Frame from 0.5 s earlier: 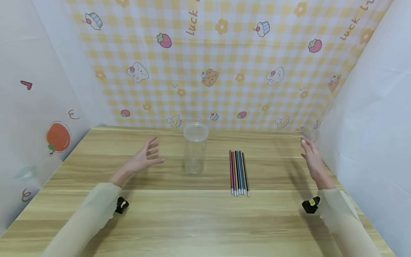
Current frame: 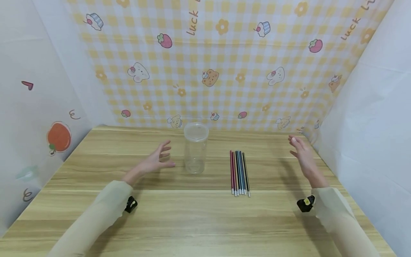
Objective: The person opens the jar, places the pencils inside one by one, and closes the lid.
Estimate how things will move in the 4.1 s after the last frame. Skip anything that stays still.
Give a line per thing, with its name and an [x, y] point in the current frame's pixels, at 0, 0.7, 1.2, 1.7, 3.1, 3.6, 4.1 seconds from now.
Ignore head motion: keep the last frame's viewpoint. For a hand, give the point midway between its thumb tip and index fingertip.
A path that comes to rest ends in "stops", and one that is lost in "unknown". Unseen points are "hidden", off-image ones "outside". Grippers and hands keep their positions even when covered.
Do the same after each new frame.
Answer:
left hand: [169, 152] [179, 158] [184, 158] [189, 156] [194, 157] stops
right hand: [291, 137] [269, 136] [251, 136] [233, 131] [197, 130] stops

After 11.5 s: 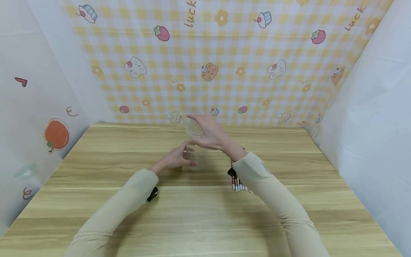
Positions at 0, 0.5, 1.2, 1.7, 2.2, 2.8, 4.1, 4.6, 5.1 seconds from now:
clear plastic jar lid: [195, 126] [195, 127] [201, 119] [225, 112] [233, 122] [253, 132] [274, 149] [273, 152] [274, 153]
right hand: [185, 126] [187, 125] [194, 115] [221, 107] [236, 118] [254, 127] [277, 144] [276, 148] [274, 151]

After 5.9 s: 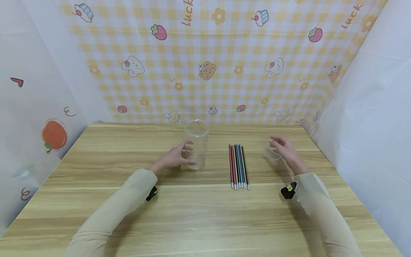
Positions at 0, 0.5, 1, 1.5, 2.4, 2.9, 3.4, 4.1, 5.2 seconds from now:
black and yellow striped pencil: [246, 167] [246, 167] [246, 167] [246, 168] [249, 168] [251, 166] [252, 159] [253, 148] [247, 138]
right hand: [269, 139] [259, 144] [249, 151] [244, 153] [244, 155] [246, 150] [250, 143] [254, 132] [250, 122]

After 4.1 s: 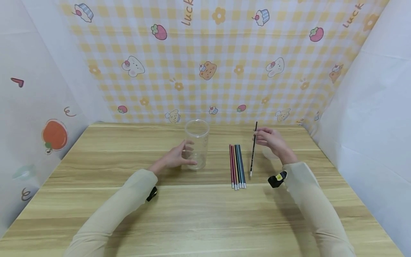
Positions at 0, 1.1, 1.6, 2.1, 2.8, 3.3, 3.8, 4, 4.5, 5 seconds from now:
black and yellow striped pencil: [254, 148] [248, 138] [248, 129] [245, 122] [251, 107] [242, 103] [218, 116] [209, 124] [202, 133] [203, 140]
right hand: [255, 132] [250, 122] [250, 116] [253, 109] [264, 93] [257, 90] [227, 106] [218, 114] [210, 120] [204, 123]

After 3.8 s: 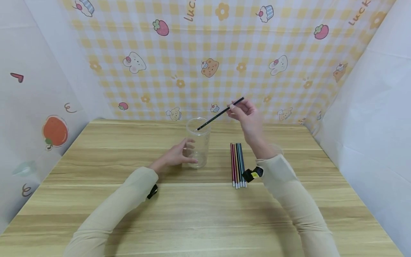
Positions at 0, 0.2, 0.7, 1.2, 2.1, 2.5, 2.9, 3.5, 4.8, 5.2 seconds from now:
black and yellow striped pencil: [220, 114] [211, 122] [204, 131] [205, 138] [198, 142] stops
right hand: [229, 104] [221, 112] [212, 119] [206, 121] [205, 118] [219, 116] [229, 120] [238, 134] [241, 149] [242, 149]

